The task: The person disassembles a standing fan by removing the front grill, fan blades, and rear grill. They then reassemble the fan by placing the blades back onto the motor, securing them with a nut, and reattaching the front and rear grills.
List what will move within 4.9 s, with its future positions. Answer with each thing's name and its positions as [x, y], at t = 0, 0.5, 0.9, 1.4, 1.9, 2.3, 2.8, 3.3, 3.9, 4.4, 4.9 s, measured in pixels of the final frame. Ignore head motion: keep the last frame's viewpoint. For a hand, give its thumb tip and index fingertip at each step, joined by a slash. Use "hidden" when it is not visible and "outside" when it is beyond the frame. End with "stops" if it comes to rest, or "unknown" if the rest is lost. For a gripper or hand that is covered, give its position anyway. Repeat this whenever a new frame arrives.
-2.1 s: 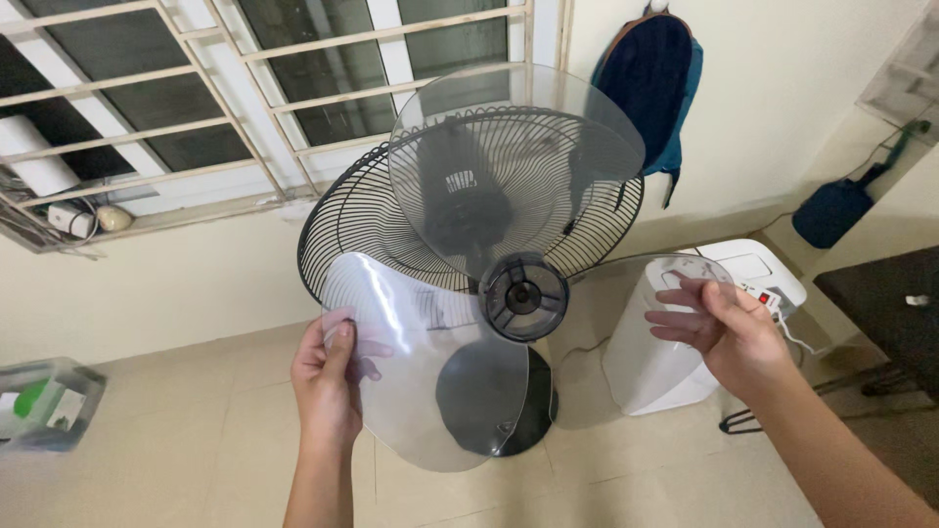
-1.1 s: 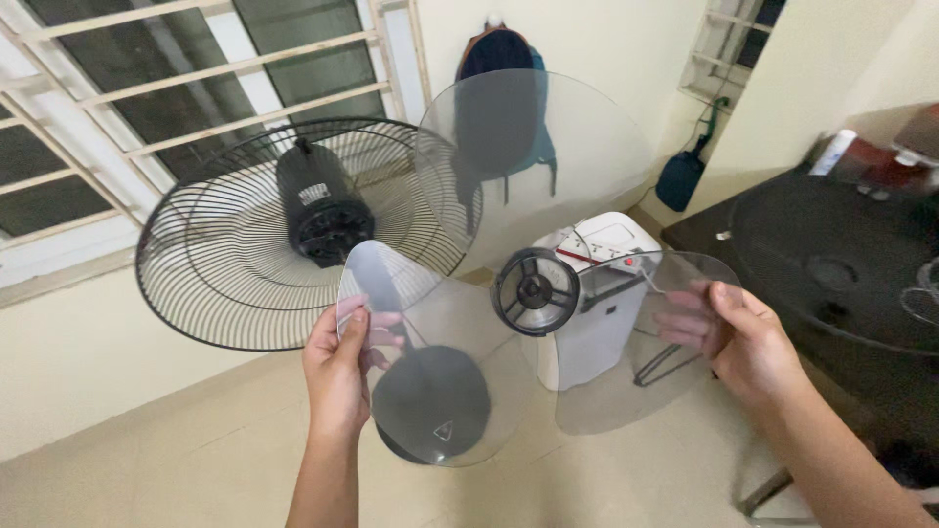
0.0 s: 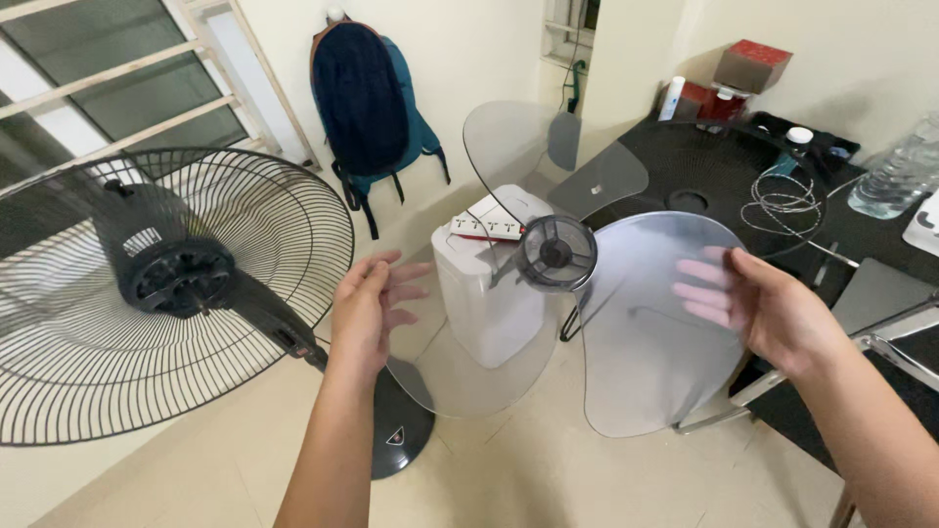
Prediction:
translucent three-blade fan propeller: [556, 254] [582, 235] [599, 229] [647, 200] [689, 174] [706, 164] [726, 146] [741, 147] [730, 190] [721, 215] [710, 233]
left hand: [380, 264]/[399, 254] [405, 220]/[424, 216] [429, 202]/[447, 200] [492, 169]/[507, 169] [547, 143]/[558, 145] [571, 128]/[582, 130] [598, 95]/[609, 103] [623, 93]/[634, 101] [631, 131]/[638, 139] [632, 155]/[638, 162] [627, 177]/[631, 183]
right hand: [740, 250]/[700, 255] [771, 246]/[733, 244] [787, 248]/[750, 242] [847, 201]/[805, 199] [893, 163]/[853, 163] [902, 150]/[866, 153] [903, 149]/[879, 155] [898, 162]/[884, 167] [866, 217]/[851, 221] [843, 247]/[828, 253] [826, 257]/[813, 266]

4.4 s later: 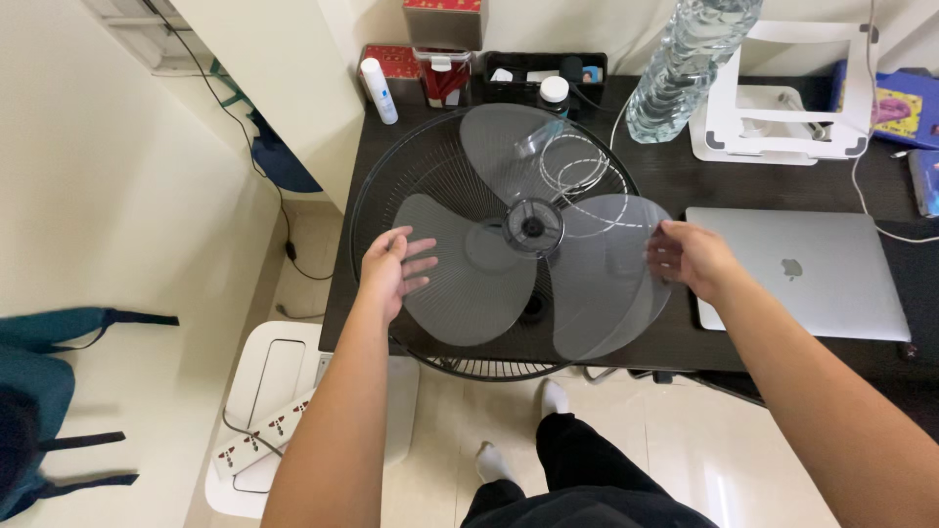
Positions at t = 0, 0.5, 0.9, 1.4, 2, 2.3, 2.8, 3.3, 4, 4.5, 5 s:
translucent three-blade fan propeller: [533, 227] [528, 237] [516, 238] [513, 241] [509, 238] [509, 238] [510, 234] [513, 233] [500, 240] stops
left hand: [398, 235]/[409, 228] [407, 245]/[415, 240] [402, 249]/[410, 244] [416, 262]/[397, 251] [426, 271]/[411, 257] [427, 273]/[413, 260] [427, 275]/[415, 265] [383, 252]/[382, 251] [305, 286]/[322, 268] [251, 391]/[270, 352] outside/[268, 510]
right hand: [667, 224]/[656, 234] [651, 227]/[640, 234] [635, 226]/[635, 226] [626, 230]/[630, 223] [626, 241]/[631, 222] [626, 242]/[631, 222] [629, 239]/[632, 218] [639, 225]/[641, 219] [682, 203]/[664, 208] [672, 199]/[635, 209] [642, 209]/[598, 222]

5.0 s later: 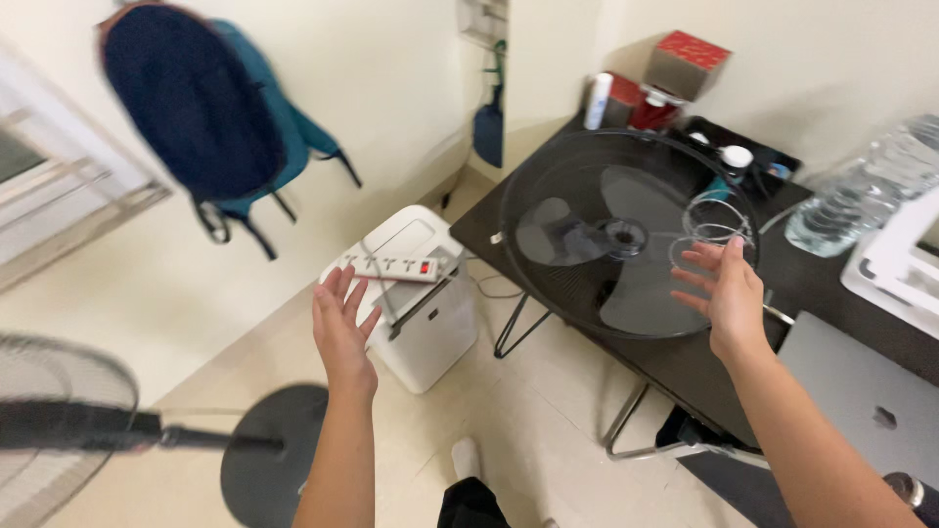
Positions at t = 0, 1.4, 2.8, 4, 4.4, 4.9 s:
left hand: [315, 290]/[337, 270] outside outside outside outside outside
right hand: [739, 239]/[695, 246] [283, 340]/[276, 349] [121, 272]/[145, 251] outside outside outside

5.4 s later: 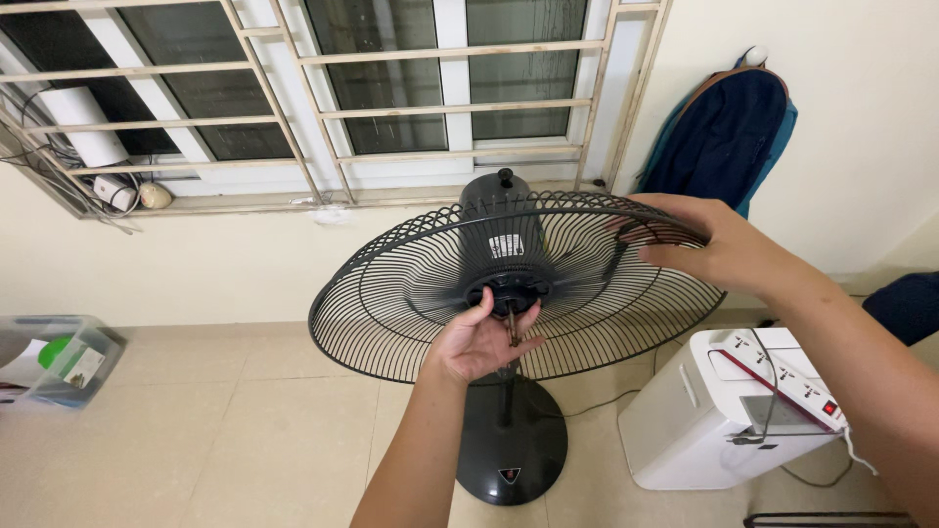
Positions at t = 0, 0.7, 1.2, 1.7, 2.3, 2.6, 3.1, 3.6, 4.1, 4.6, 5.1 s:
left hand: [488, 285]/[522, 289] [499, 284]/[527, 289] [488, 283]/[524, 282] [499, 289]/[512, 279] [513, 288]/[521, 284] [514, 287]/[521, 284] [514, 289]/[535, 297] [509, 291]/[527, 310] [516, 289]/[530, 309] [525, 290]/[521, 306] [527, 288]/[519, 291]

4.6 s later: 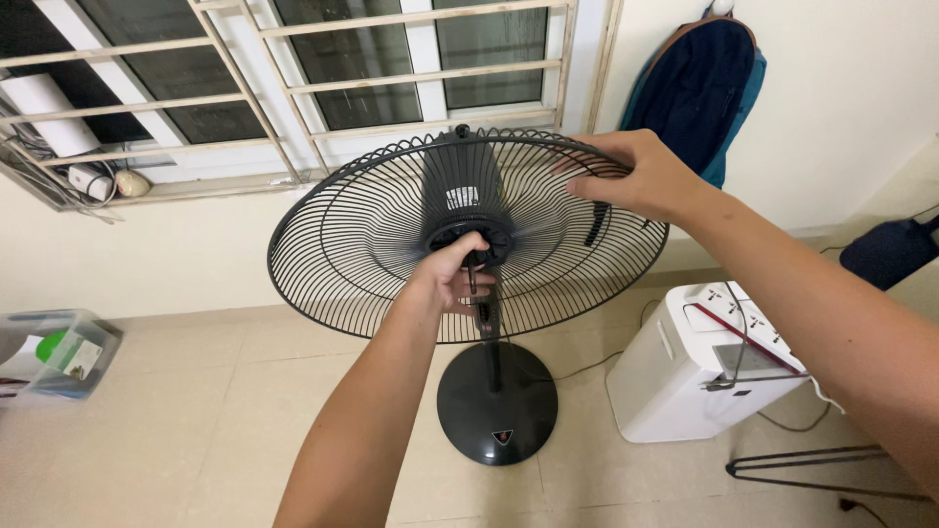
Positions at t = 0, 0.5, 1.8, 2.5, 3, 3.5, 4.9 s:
left hand: [488, 245]/[490, 264] [490, 243]/[486, 250] [499, 243]/[497, 267] [506, 249]/[483, 270] [439, 238]/[502, 252] [458, 237]/[502, 261] [477, 240]/[459, 298]
right hand: [572, 191]/[559, 163] [571, 188]/[557, 158] [576, 189]/[562, 153] [568, 187]/[555, 158] [573, 189]/[556, 146] [581, 193]/[565, 150] [614, 164]/[647, 119]

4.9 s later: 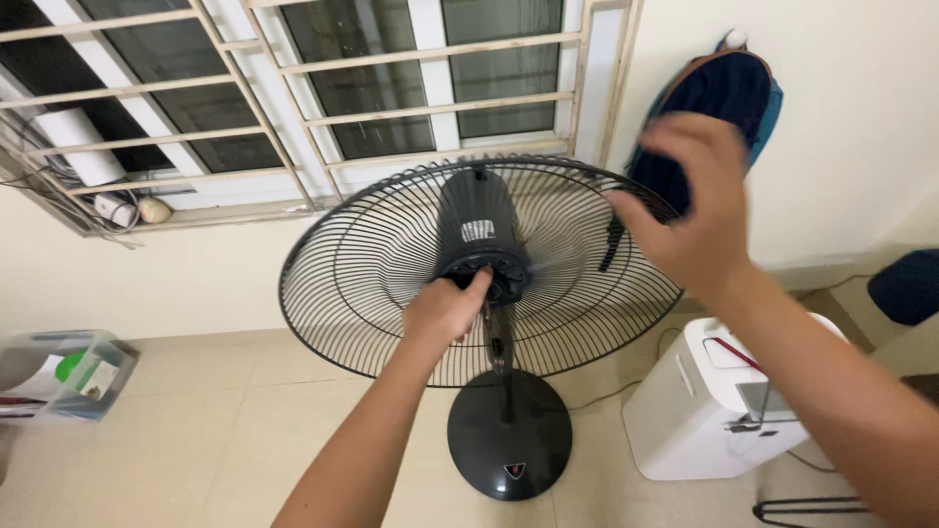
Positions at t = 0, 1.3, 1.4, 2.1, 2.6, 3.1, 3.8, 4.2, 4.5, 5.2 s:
left hand: [487, 269]/[468, 326] [485, 266]/[462, 305] [484, 266]/[462, 303] [471, 269]/[474, 310] [458, 274]/[484, 306] [495, 269]/[479, 298] [486, 267]/[474, 298] [461, 273]/[478, 306] [458, 275]/[478, 302] [464, 294]/[498, 295]
right hand: [625, 198]/[658, 154] [497, 263]/[467, 308] [496, 264]/[465, 309] [485, 269]/[475, 303] [469, 275]/[485, 295] [525, 259]/[487, 301] [512, 262]/[471, 305] [512, 264]/[477, 309] [510, 265]/[485, 313] [469, 268]/[482, 288]

